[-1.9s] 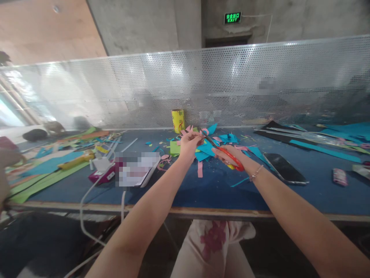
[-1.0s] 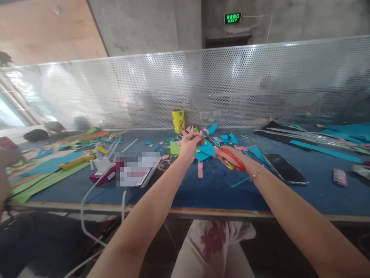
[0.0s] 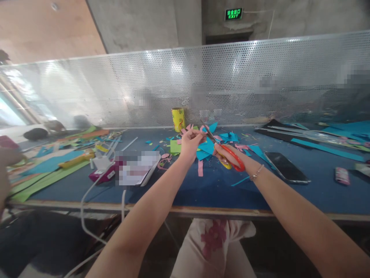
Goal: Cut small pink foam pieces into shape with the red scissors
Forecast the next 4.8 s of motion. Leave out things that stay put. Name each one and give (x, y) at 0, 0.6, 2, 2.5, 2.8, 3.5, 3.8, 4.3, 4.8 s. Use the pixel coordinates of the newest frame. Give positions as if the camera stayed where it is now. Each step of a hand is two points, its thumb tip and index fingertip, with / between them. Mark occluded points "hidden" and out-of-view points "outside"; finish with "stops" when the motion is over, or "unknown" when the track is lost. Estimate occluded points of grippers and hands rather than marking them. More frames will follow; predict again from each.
red and yellow scissors: (221, 148) (221, 147) (232, 133) (233, 132) (233, 133) stops
pink foam piece with blue dot: (202, 130) (203, 130) (215, 137) (215, 136) (215, 136) (216, 137) (216, 137) (215, 136) (212, 137)
left hand: (206, 133)/(202, 135) (206, 133)/(202, 135) (216, 140)/(211, 141) (215, 140)/(212, 140) (217, 141)/(213, 141) (217, 141)/(212, 141) (217, 141)/(212, 141) (216, 140)/(211, 140) (214, 140)/(209, 141)
right hand: (211, 144)/(215, 156) (210, 145)/(216, 155) (214, 141)/(220, 141) (216, 141)/(221, 139) (215, 141)/(221, 139) (216, 141)/(222, 139) (217, 141)/(222, 139) stops

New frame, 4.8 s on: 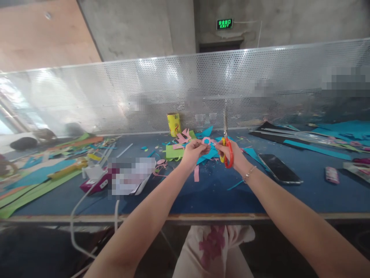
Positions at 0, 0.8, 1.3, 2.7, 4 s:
red and yellow scissors: (225, 139) (226, 139) (225, 139) (216, 150) (216, 151)
pink foam piece with blue dot: (206, 141) (210, 152) (211, 148) (195, 135) (197, 137)
left hand: (209, 145)/(204, 145) (212, 153)/(210, 153) (213, 152)/(209, 153) (197, 138)/(192, 134) (198, 140)/(197, 133)
right hand: (212, 145)/(219, 145) (212, 145)/(217, 144) (212, 145)/(217, 145) (206, 153)/(216, 159) (204, 152)/(212, 160)

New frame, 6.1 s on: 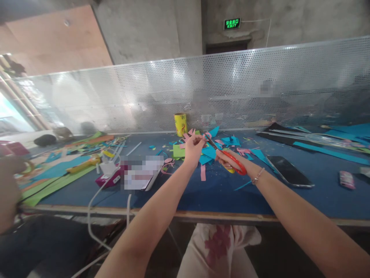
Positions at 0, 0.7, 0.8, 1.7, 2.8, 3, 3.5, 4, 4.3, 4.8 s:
red and yellow scissors: hidden (223, 153) (222, 152) (232, 143) (233, 140) (233, 140) (234, 140) (243, 137) (233, 142) (225, 149)
pink foam piece with blue dot: (204, 137) (205, 137) (205, 136) (213, 140) (218, 143) (217, 143) (219, 143) (213, 138) (212, 139) (206, 137)
left hand: (206, 139)/(204, 140) (207, 139)/(204, 141) (207, 139)/(203, 140) (213, 142)/(209, 144) (220, 146)/(216, 146) (220, 146)/(217, 148) (221, 147)/(218, 147) (215, 142)/(211, 143) (214, 143)/(210, 143) (209, 139)/(206, 139)

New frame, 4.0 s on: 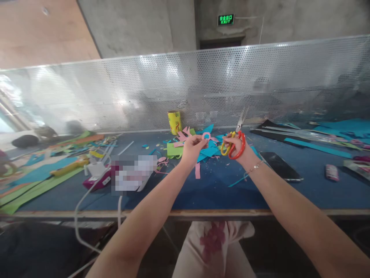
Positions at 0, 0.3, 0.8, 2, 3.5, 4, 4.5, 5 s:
red and yellow scissors: (236, 134) (226, 139) (219, 146) (218, 149) (219, 150) (219, 150) (218, 149) (224, 138)
pink foam piece with blue dot: (206, 136) (205, 137) (200, 135) (197, 134) (197, 136) (197, 136) (201, 134) (208, 139)
left hand: (209, 140)/(205, 141) (208, 140)/(203, 141) (202, 136)/(200, 136) (200, 140)/(200, 131) (200, 139)/(201, 135) (200, 139)/(201, 136) (200, 138)/(198, 136) (210, 142)/(204, 142)
right hand: (221, 138)/(228, 138) (212, 145)/(219, 145) (208, 151)/(218, 153) (206, 150)/(214, 159) (207, 150)/(215, 160) (208, 151)/(214, 160) (209, 149)/(213, 158) (211, 144)/(215, 144)

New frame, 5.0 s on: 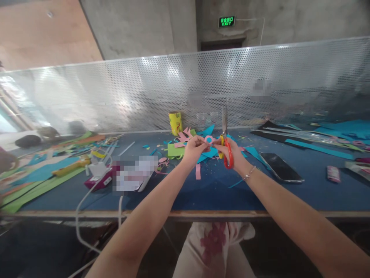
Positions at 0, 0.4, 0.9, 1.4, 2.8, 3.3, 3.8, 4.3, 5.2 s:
left hand: (211, 143)/(205, 143) (214, 145)/(207, 146) (214, 148)/(210, 147) (213, 147)/(209, 149) (214, 146)/(210, 147) (213, 145)/(208, 146) (209, 142)/(205, 142) (213, 145)/(207, 146) (215, 148)/(209, 148)
right hand: (212, 145)/(216, 145) (212, 144)/(217, 144) (213, 146)/(218, 144) (214, 145)/(219, 143) (213, 146)/(219, 143) (216, 142)/(223, 141) (213, 149)/(219, 147) (214, 145)/(216, 144) (212, 148)/(216, 145)

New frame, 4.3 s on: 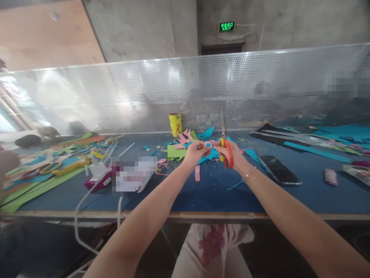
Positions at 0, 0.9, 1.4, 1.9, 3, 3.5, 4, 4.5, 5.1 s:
red and yellow scissors: (224, 141) (223, 143) (224, 142) (222, 146) (218, 151) stops
pink foam piece with blue dot: (208, 144) (209, 148) (211, 148) (203, 139) (200, 137) stops
left hand: (212, 147)/(206, 147) (214, 150)/(209, 150) (214, 150)/(209, 150) (207, 142)/(203, 143) (204, 140)/(199, 141) stops

